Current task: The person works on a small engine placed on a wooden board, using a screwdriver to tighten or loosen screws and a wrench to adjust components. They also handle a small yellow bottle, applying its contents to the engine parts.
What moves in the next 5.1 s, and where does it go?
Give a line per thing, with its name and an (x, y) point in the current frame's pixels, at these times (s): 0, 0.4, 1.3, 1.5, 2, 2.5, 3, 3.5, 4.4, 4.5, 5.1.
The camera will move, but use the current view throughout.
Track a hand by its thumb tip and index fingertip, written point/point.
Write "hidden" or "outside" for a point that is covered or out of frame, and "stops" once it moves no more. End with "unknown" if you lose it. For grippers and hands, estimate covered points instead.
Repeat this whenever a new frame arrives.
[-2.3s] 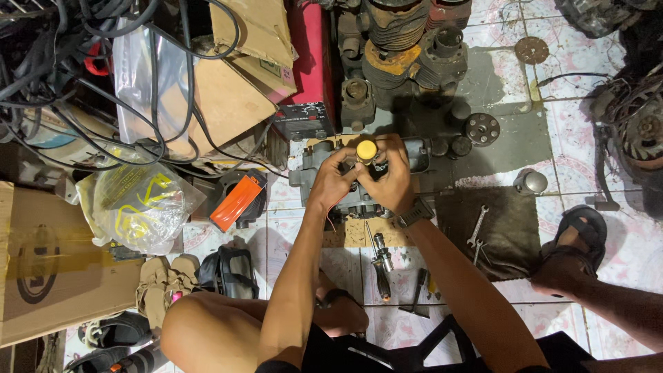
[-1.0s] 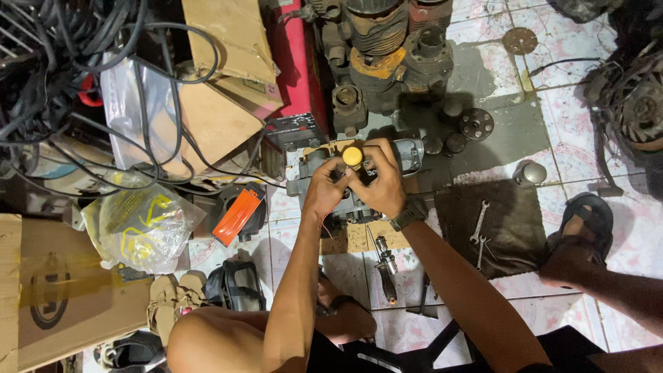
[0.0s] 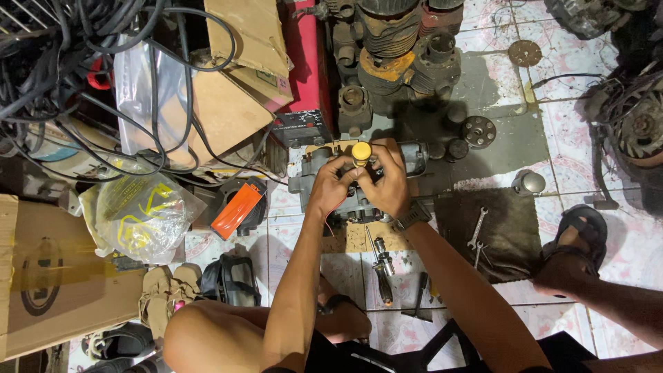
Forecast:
yellow-handled screwdriver: (362, 152) (361, 156) (360, 154) (365, 158) (363, 154) (362, 156) (360, 155) (359, 166) hidden hidden hidden
right hand: (358, 168)/(361, 151) (356, 169)/(369, 154) (357, 167)/(360, 155) (355, 168)/(368, 155) (357, 169)/(366, 157) (359, 167)/(365, 136) (351, 167)/(357, 139) (357, 172)/(354, 160) (346, 169)/(359, 162) (345, 168)/(359, 161) (342, 165)/(361, 163)

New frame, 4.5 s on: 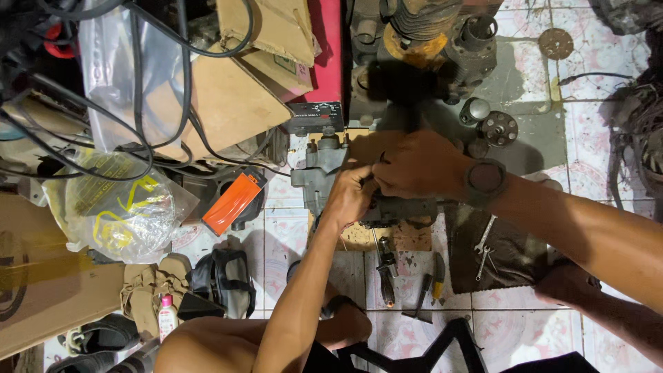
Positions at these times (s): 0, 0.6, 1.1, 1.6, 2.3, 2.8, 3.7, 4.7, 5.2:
yellow-handled screwdriver: hidden hidden hidden (484, 269) (496, 280) (483, 280) (469, 280) (477, 284) (543, 256)
small dark metal engine part: (368, 180) (363, 180) (372, 175) (446, 260) (444, 260) (454, 282) (433, 269) (445, 270) (512, 242)
left hand: (384, 183)/(391, 182) (379, 182)/(392, 179) (384, 175)/(389, 176) (462, 267)/(470, 249) (433, 257)/(440, 248) (463, 282)/(473, 273) (448, 279)/(446, 269) (459, 283)/(458, 273) (525, 258)/(537, 249)
right hand: (370, 177)/(386, 168) (365, 171)/(385, 168) (388, 178)/(400, 164) (470, 280)/(467, 253) (484, 288)/(488, 273) (471, 283)/(478, 271) (464, 289)/(468, 280) (475, 290)/(470, 286) (544, 260)/(529, 256)

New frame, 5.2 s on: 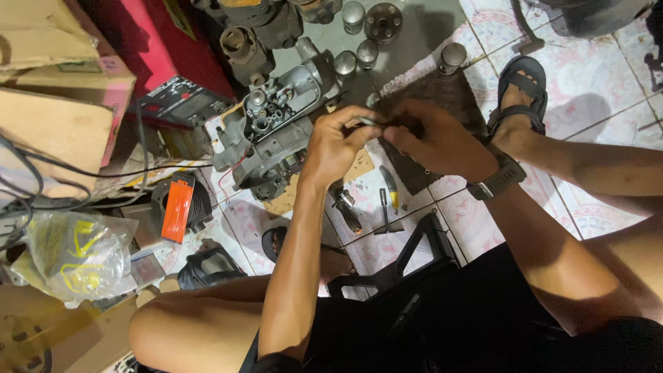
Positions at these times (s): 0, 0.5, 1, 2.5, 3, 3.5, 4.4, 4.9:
yellow-handled screwdriver: (411, 121) (465, 77) (454, 100) hidden (343, 176) (301, 218) (268, 228) (262, 228)
small dark metal engine part: (360, 122) (389, 124) (368, 136) (371, 136) (322, 173) (266, 207) (254, 205) (256, 201)
left hand: (381, 131)/(383, 117) (396, 118)/(398, 116) (377, 133)/(374, 134) (355, 138)/(365, 129) (330, 171)/(331, 171) (268, 204)/(272, 199) (250, 197)/(254, 195) (255, 195)/(258, 194)
right hand: (392, 124)/(387, 128) (465, 79)/(457, 84) (457, 100)/(451, 103) (432, 98)/(428, 106) (343, 178)/(339, 171) (290, 217)/(288, 211) (261, 219)/(264, 214) (251, 220)/(257, 215)

